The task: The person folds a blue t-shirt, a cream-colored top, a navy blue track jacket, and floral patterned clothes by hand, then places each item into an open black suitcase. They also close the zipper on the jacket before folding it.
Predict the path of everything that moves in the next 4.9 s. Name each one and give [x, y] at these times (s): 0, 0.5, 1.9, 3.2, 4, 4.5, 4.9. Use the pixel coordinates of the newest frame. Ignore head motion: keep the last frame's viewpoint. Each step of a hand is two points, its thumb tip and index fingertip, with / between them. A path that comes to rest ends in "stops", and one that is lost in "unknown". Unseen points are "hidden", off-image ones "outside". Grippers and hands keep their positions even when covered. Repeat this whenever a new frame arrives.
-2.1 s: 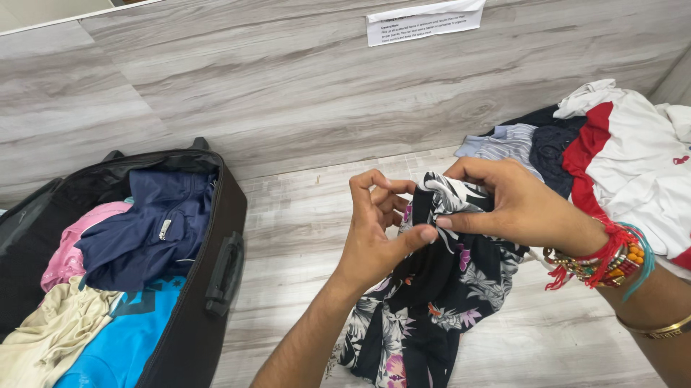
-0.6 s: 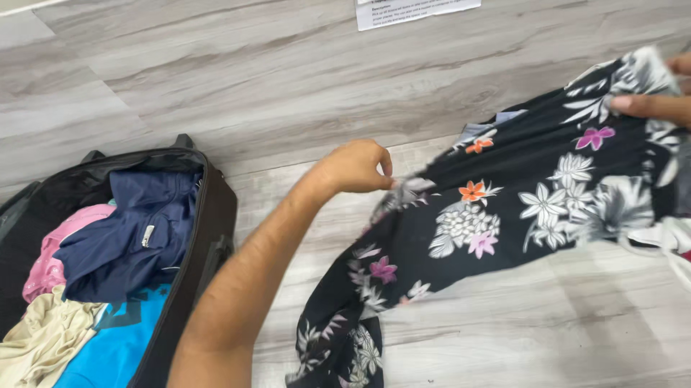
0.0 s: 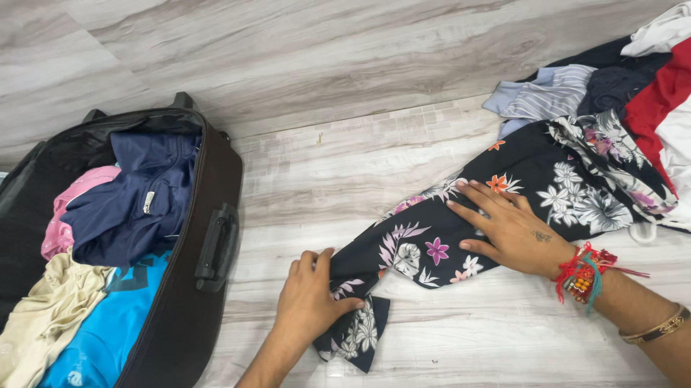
black floral patterned pants: [464, 232] [456, 234] [445, 286] [438, 283] [509, 279] [523, 277] [519, 277]
left hand: [362, 307]/[330, 245] [282, 265]/[287, 231] [297, 366]/[298, 262] [417, 322]/[401, 265] [328, 346]/[319, 300] [355, 303]/[344, 291] [341, 305]/[326, 263]
right hand: [460, 246]/[448, 203] [503, 243]/[495, 196] [515, 294]/[507, 248] [520, 274]/[542, 242] [597, 263]/[599, 247] [634, 259]/[646, 238] [643, 255]/[656, 236]

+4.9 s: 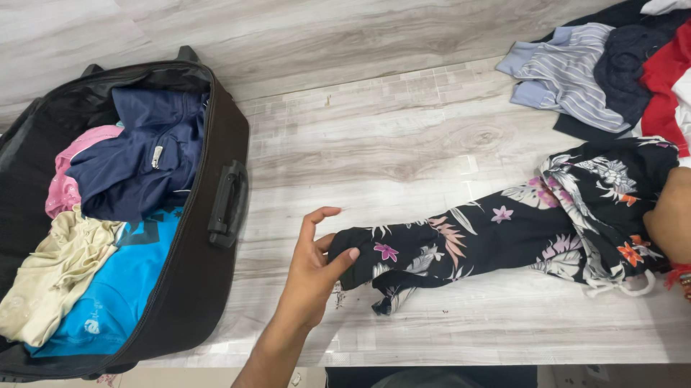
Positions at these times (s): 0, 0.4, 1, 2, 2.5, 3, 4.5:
black floral patterned pants: [529, 228] [532, 227] [531, 229] [548, 230] [540, 235] [538, 228] [517, 230]
left hand: [355, 252]/[339, 213] [365, 237]/[367, 215] [370, 274]/[365, 218] [424, 280]/[401, 274] [371, 247]/[348, 222] [321, 216]/[325, 208] [366, 239]/[342, 224]
right hand: [652, 210]/[667, 190] [659, 209]/[676, 192] [647, 208]/[665, 195] [658, 206]/[674, 199] [654, 211]/[675, 197] [661, 213]/[681, 199] [667, 206]/[673, 194]

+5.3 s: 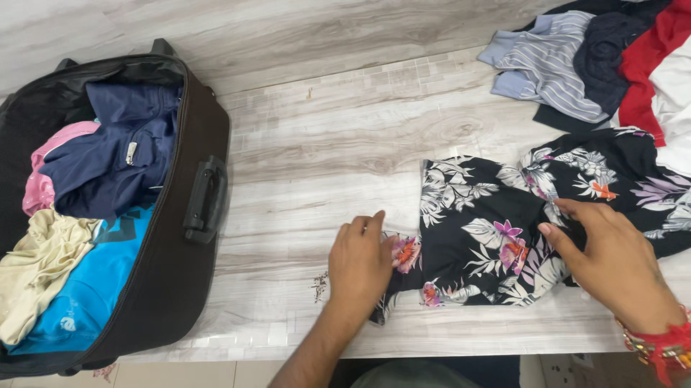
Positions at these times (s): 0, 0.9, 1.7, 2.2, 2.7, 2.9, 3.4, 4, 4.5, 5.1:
black floral patterned pants: [524, 221] [527, 226] [509, 218] [522, 246] [446, 262] [434, 255] [427, 146] [494, 280] [438, 176] [436, 136]
left hand: [392, 238]/[380, 212] [348, 197]/[356, 188] [488, 265]/[497, 220] [512, 259]/[569, 128] [409, 196]/[420, 179] [400, 201]/[409, 189] outside [173, 16]/[204, 11] outside [367, 190]/[388, 178]
right hand: [550, 229]/[569, 203] [547, 233]/[571, 199] [611, 213]/[651, 201] [596, 242]/[558, 219] [518, 267]/[517, 209] [517, 254]/[503, 232] outside outside outside [518, 158]/[492, 139]

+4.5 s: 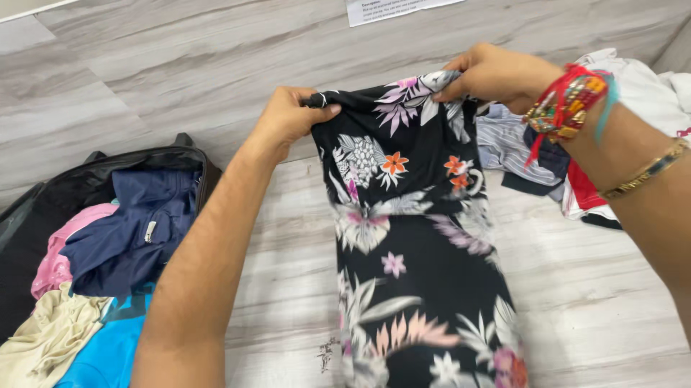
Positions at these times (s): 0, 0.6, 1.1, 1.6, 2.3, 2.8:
black floral patterned pants: [416, 232] [411, 203] [415, 216] [378, 250] [107, 238] [34, 335]
left hand: [339, 110]/[337, 107] [358, 250]/[375, 239] [410, 238]/[384, 202] [341, 251]/[303, 232] [71, 290]/[87, 250] outside
right hand: [439, 99]/[436, 94] [477, 216]/[454, 203] [436, 212]/[466, 209] [401, 239]/[392, 231] [94, 190]/[73, 183] [57, 281]/[85, 268]

